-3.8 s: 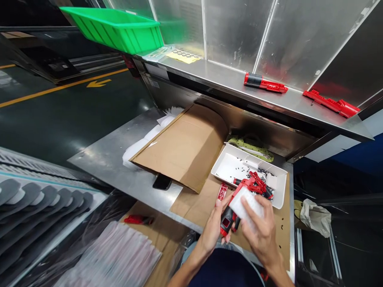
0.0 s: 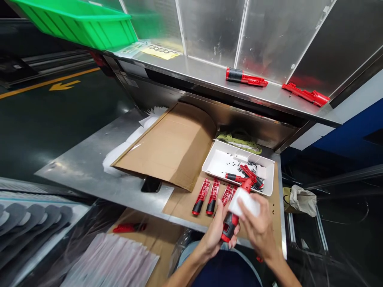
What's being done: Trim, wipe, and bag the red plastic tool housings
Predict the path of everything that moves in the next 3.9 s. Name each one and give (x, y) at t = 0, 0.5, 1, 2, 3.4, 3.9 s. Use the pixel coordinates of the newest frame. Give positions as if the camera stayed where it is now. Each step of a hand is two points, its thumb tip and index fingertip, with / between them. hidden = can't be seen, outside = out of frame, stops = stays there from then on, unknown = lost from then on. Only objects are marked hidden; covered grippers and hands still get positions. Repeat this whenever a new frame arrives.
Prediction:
white sponge: (244, 203) (248, 204) (245, 204) (257, 195) (253, 174) hidden
red housing with black grip: (234, 213) (236, 207) (233, 203) (233, 209) (240, 197) (250, 207)
left hand: (222, 198)/(243, 205) (217, 197)/(234, 195) (218, 202)/(230, 193) (235, 228)/(230, 208) (213, 197)/(232, 186) (208, 208)/(233, 192)
right hand: (248, 209)/(242, 194) (245, 218)/(241, 203) (243, 217)/(242, 202) (258, 204)/(253, 190) (245, 219)/(231, 222) (257, 243)/(231, 228)

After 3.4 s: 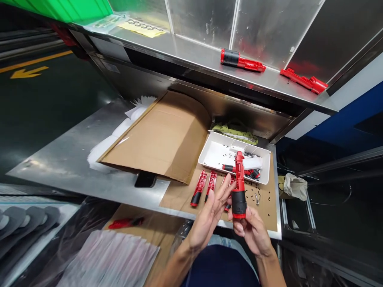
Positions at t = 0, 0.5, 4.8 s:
red housing with black grip: (239, 187) (250, 196) hidden
left hand: (213, 189)/(230, 177) (208, 199)/(233, 183) unknown
right hand: (245, 208)/(231, 211) (258, 230)/(232, 217) unknown

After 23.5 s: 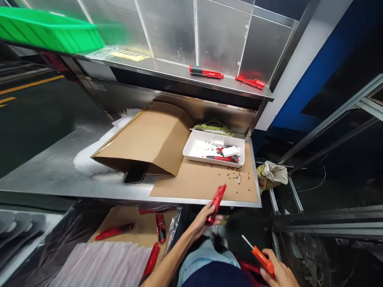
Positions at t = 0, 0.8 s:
red housing with black grip: (216, 204) (226, 232)
orange-handled trimming tool: (260, 257) (252, 236)
left hand: (216, 202)/(217, 199) (218, 237)/(222, 234)
right hand: (261, 268)/(258, 253) (263, 249)/(261, 234)

